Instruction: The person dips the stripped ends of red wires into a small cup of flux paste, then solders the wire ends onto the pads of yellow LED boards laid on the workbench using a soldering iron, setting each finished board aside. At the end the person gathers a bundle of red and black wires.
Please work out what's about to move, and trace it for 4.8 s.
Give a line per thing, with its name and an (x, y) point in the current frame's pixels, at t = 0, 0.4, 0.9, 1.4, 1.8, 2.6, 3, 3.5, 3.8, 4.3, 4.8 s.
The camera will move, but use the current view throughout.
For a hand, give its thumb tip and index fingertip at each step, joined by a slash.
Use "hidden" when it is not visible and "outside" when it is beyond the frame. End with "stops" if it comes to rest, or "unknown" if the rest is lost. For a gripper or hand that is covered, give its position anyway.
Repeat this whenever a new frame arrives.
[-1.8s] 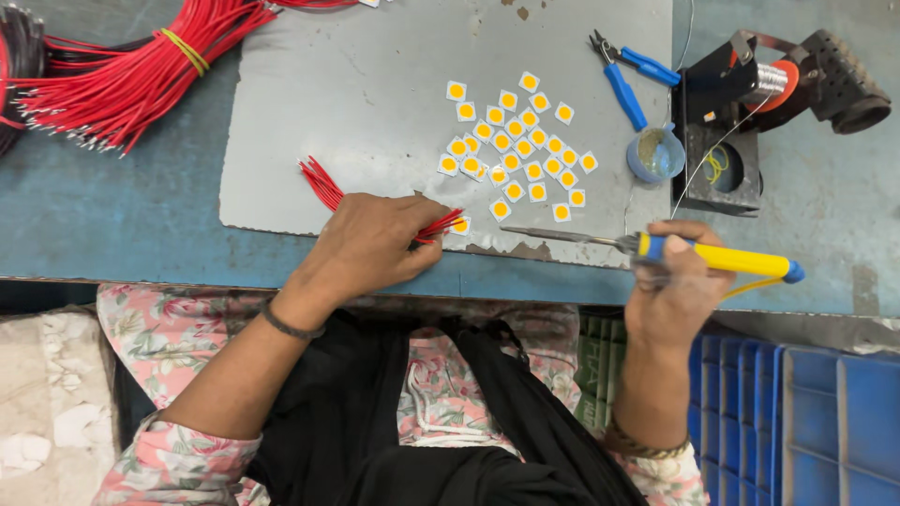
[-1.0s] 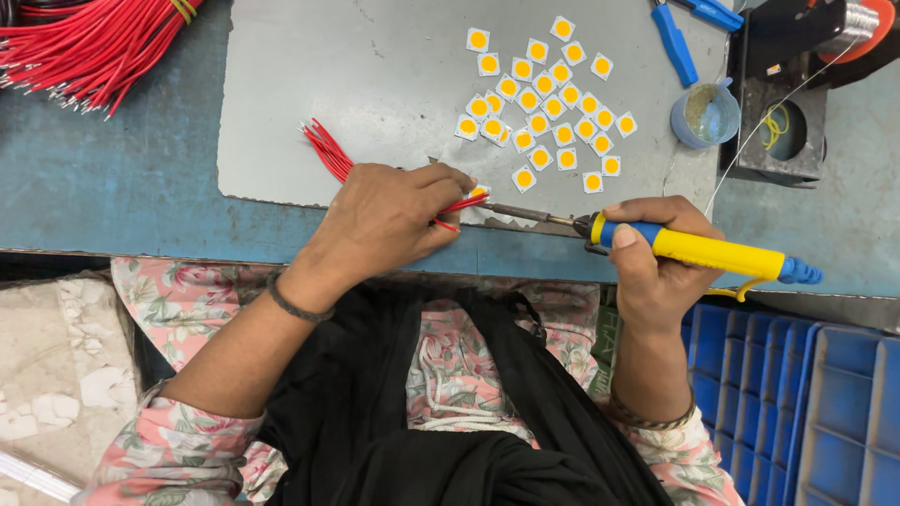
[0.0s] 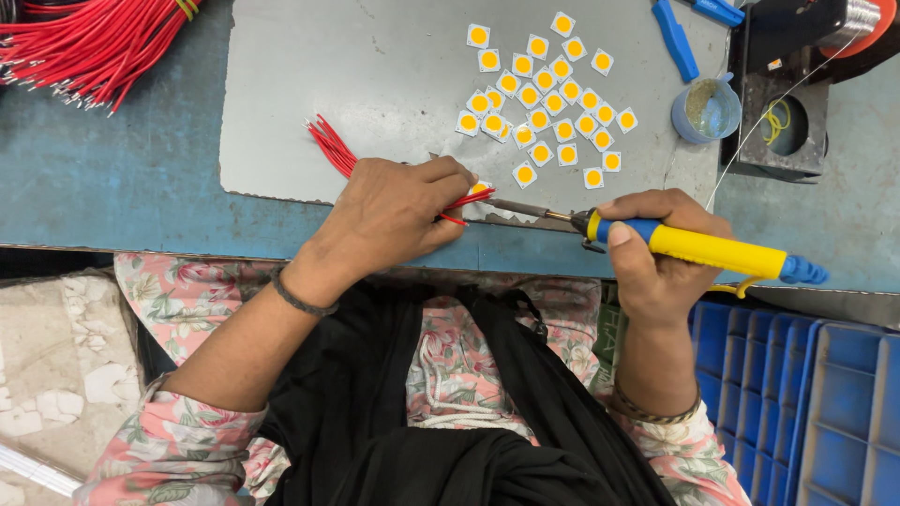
yellow and blue soldering iron: (636, 233) (630, 230) (687, 202) (583, 130) (567, 120) (566, 121) (587, 127) (581, 133) (559, 137) (542, 136) (570, 149)
small bunch of red wires: (390, 194) (392, 190) (391, 187) (356, 164) (362, 165) (345, 121) (385, 156) (396, 163) (396, 167) (397, 171) (404, 177)
yellow and white LED board: (480, 188) (480, 188) (480, 188) (451, 144) (447, 129) (380, 63) stops
yellow and white LED board: (525, 174) (525, 174) (525, 174) (525, 174) (525, 174) (525, 174) (522, 171) (497, 186) stops
left hand: (456, 216)/(457, 189) (455, 216)/(458, 189) (454, 215)/(458, 187) (436, 162)/(428, 147) (436, 142)/(420, 138) (415, 105)/(402, 102) (456, 169)/(447, 161) (461, 189)/(440, 180) (460, 192)/(443, 181) (463, 195)/(450, 185) (468, 212)/(477, 182)
right hand: (616, 224)/(616, 217) (614, 223)/(612, 211) (696, 212)/(699, 184) (554, 169)/(566, 139) (536, 163)/(546, 129) (541, 172)/(548, 125) (548, 179)/(570, 131) (517, 194)/(562, 143) (517, 194)/(535, 150) (498, 193)/(518, 149) (529, 187)/(554, 153)

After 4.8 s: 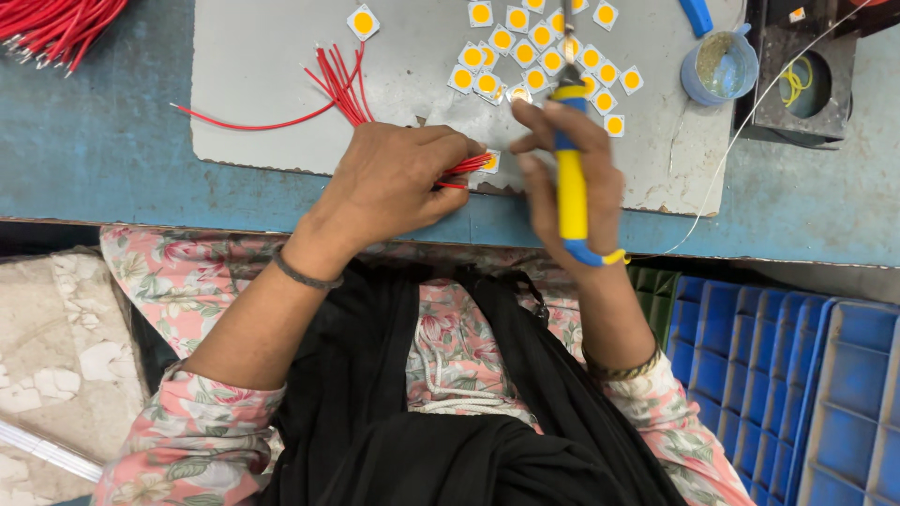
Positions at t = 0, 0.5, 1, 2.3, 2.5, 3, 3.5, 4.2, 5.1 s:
yellow and blue soldering iron: (570, 112) (707, 219) (661, 208) (673, 201) (684, 198) (554, 45) (572, 90) (560, 118) (580, 138)
small bunch of red wires: (394, 148) (400, 146) (401, 145) (402, 146) (402, 145) (322, 137) (320, 132) (377, 152) (410, 151)
yellow and white LED board: (488, 162) (488, 162) (488, 162) (488, 162) (488, 162) (417, 102) (427, 70) (480, 108) (480, 108)
yellow and white LED board: (487, 83) (487, 83) (487, 83) (487, 83) (487, 83) (488, 82) (494, 135) (510, 163) (503, 169)
left hand: (462, 185)/(471, 152) (461, 183)/(471, 156) (461, 180)/(471, 156) (467, 180)/(475, 157) (466, 179)/(477, 156) (406, 129)/(399, 115) (405, 92)/(390, 89) (450, 165)/(451, 150) (484, 185)/(482, 163)
right hand: (526, 157)/(552, 117) (731, 207)/(716, 198) (663, 193)/(659, 189) (676, 190)/(671, 183) (693, 184)/(683, 180) (527, 91)/(538, 48) (540, 153)/(553, 105) (513, 171)/(537, 131) (529, 177)/(561, 143)

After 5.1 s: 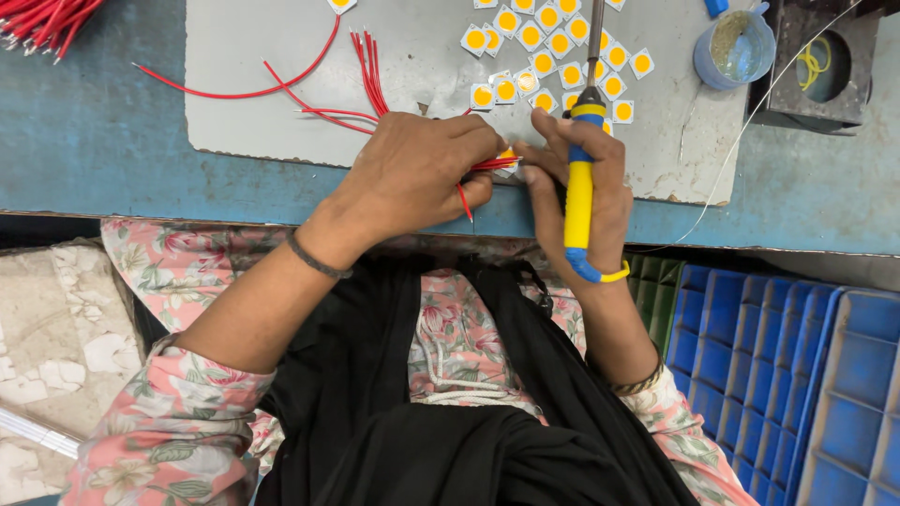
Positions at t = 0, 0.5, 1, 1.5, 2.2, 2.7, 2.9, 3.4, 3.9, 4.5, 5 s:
yellow and blue soldering iron: (586, 126) (766, 207) (688, 216) (676, 214) (682, 208) (667, 211) (687, 207) (684, 108) (596, 61) (554, 41) (524, 63)
small bunch of red wires: (412, 141) (412, 141) (412, 139) (415, 140) (416, 138) (415, 140) (415, 139) (427, 127) (303, 106) (324, 111) (343, 123)
yellow and white LED board: (482, 97) (482, 97) (482, 97) (482, 97) (482, 97) (482, 97) (482, 97) (482, 97) (321, 11) (302, 8) (302, 8)
yellow and white LED board: (508, 159) (509, 156) (509, 156) (509, 156) (509, 156) (509, 156) (509, 156) (496, 147) (373, 2) (408, 32) (408, 32)
yellow and white LED board: (543, 101) (543, 101) (543, 101) (543, 101) (543, 101) (543, 101) (543, 101) (543, 101) (505, 84) (463, 124) (473, 126)
left hand: (488, 175)/(485, 153) (478, 172)/(484, 152) (478, 170)/(489, 151) (477, 171)/(493, 152) (482, 170)/(497, 152) (484, 170)/(490, 155) (479, 172)/(491, 155) (477, 161)/(486, 141) (372, 91)/(372, 48) (395, 91)/(399, 70) (420, 128)/(425, 105)
right hand: (534, 167)/(567, 132) (793, 223)/(783, 177) (697, 206)/(681, 197) (675, 201)/(665, 194) (684, 195)/(673, 189) (656, 201)/(654, 190) (684, 199)/(674, 189) (645, 95)/(662, 71) (567, 82)/(581, 43) (521, 109)/(532, 52) (476, 145)/(500, 83)

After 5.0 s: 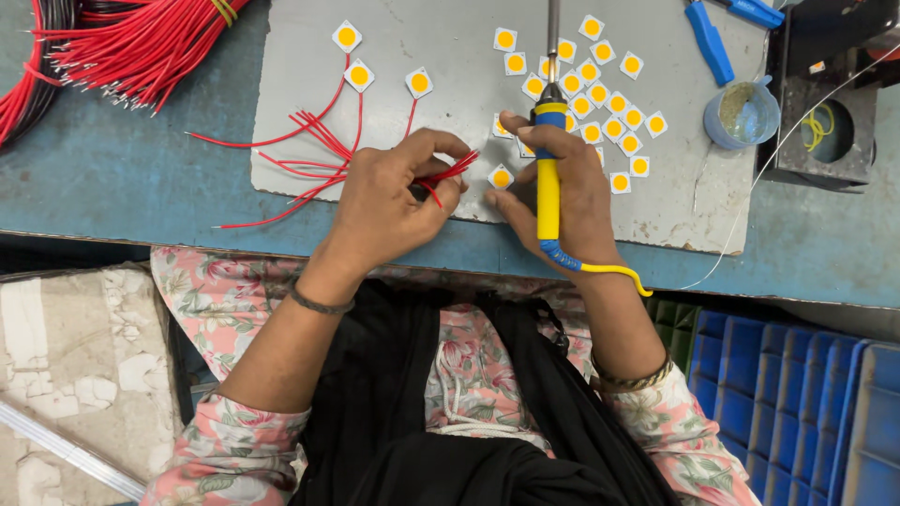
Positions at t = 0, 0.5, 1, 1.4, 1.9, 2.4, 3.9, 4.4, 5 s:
yellow and blue soldering iron: (550, 124) (546, 139) (561, 141) (728, 204) (665, 236) (658, 234) (670, 237) (588, 113) (548, 120)
small bunch of red wires: (382, 171) (399, 184) (406, 181) (408, 178) (409, 176) (408, 175) (409, 175) (369, 158) (375, 160)
yellow and white LED board: (501, 177) (499, 186) (504, 188) (506, 185) (506, 185) (506, 185) (506, 185) (446, 51) (438, 46)
yellow and white LED board: (502, 126) (502, 126) (502, 126) (502, 126) (502, 126) (502, 126) (502, 126) (502, 126) (496, 171)
left hand: (452, 177)/(458, 158) (469, 204)/(472, 188) (476, 205)/(486, 183) (477, 203)/(487, 182) (476, 200)/(485, 184) (476, 200)/(483, 184) (478, 200)/(487, 186) (448, 123)/(441, 107) (457, 130)/(460, 110)
right hand: (501, 193)/(528, 141) (506, 193)/(527, 155) (525, 192)/(545, 149) (747, 229)/(744, 173) (669, 230)/(665, 217) (657, 224)/(653, 216) (675, 227)/(669, 218) (565, 143)/(585, 99) (512, 173)/(527, 151)

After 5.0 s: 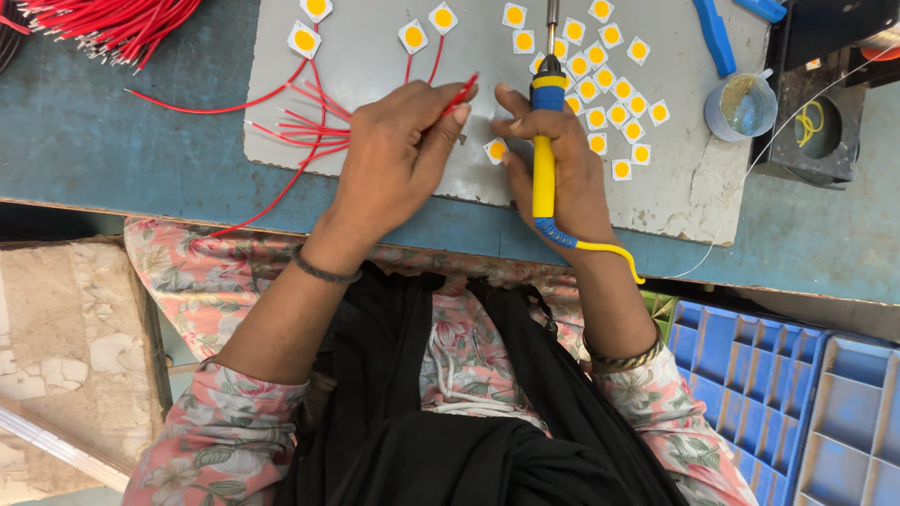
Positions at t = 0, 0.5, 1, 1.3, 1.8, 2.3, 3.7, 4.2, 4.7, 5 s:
yellow and blue soldering iron: (548, 101) (554, 106) (552, 97) (549, 94) (645, 137) (696, 204) (663, 199) (650, 194) (655, 194) (679, 201)
small bunch of red wires: (373, 134) (393, 140) (400, 137) (398, 136) (398, 138) (398, 140) (403, 143) (404, 143) (402, 136) (401, 135)
left hand: (459, 106)/(462, 85) (472, 165)/(469, 149) (472, 171)/(482, 149) (474, 164)/(468, 150) (473, 164)/(484, 146) (470, 163)/(479, 147) (469, 168)/(477, 153) (470, 164)/(473, 152) (470, 160)/(475, 147) (471, 158)/(475, 145)
right hand: (510, 155)/(526, 132) (510, 168)/(529, 134) (509, 163)/(531, 124) (509, 161)/(530, 119) (617, 170)/(632, 123) (724, 202)/(713, 193) (674, 190)/(671, 180) (661, 187)/(659, 178) (668, 181)/(663, 180) (702, 191)/(693, 189)

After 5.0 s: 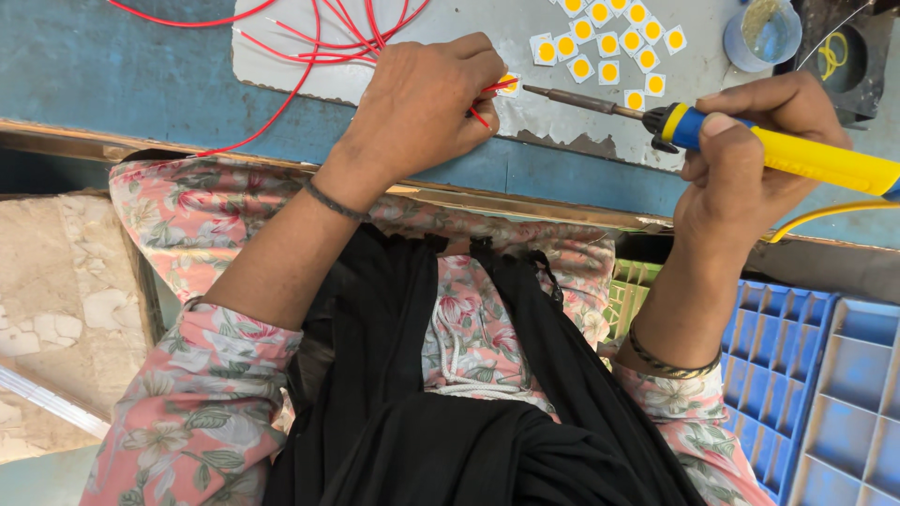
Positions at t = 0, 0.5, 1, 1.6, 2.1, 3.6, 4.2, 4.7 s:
yellow and blue soldering iron: (703, 131) (762, 145) (721, 169) (674, 163) (712, 158) (672, 60) (604, 74) (572, 75)
small bunch of red wires: (405, 70) (414, 96) (415, 100) (416, 101) (415, 100) (410, 94) stops
yellow and white LED board: (508, 84) (522, 124) (512, 116) outside stops
yellow and white LED board: (544, 51) (544, 51) (544, 51) (544, 51) (544, 51) (544, 51) (531, 111) (532, 111)
yellow and white LED board: (579, 67) (579, 67) (579, 67) (579, 67) (579, 67) (587, 66) (522, 81) (510, 95)
left hand: (479, 98)/(483, 82) (485, 127)/(496, 105) (480, 135)/(500, 111) (487, 139)/(502, 110) (487, 141)/(499, 113) (486, 110)/(484, 95) (487, 109)/(485, 93) (483, 117)/(492, 83)
right hand: (729, 116)/(718, 118) (801, 138)/(789, 133) (747, 160)/(732, 156) (683, 155)/(679, 150) (747, 147)/(738, 135) (582, 83)/(615, 69) (535, 122)/(580, 86) (531, 124)/(555, 84)

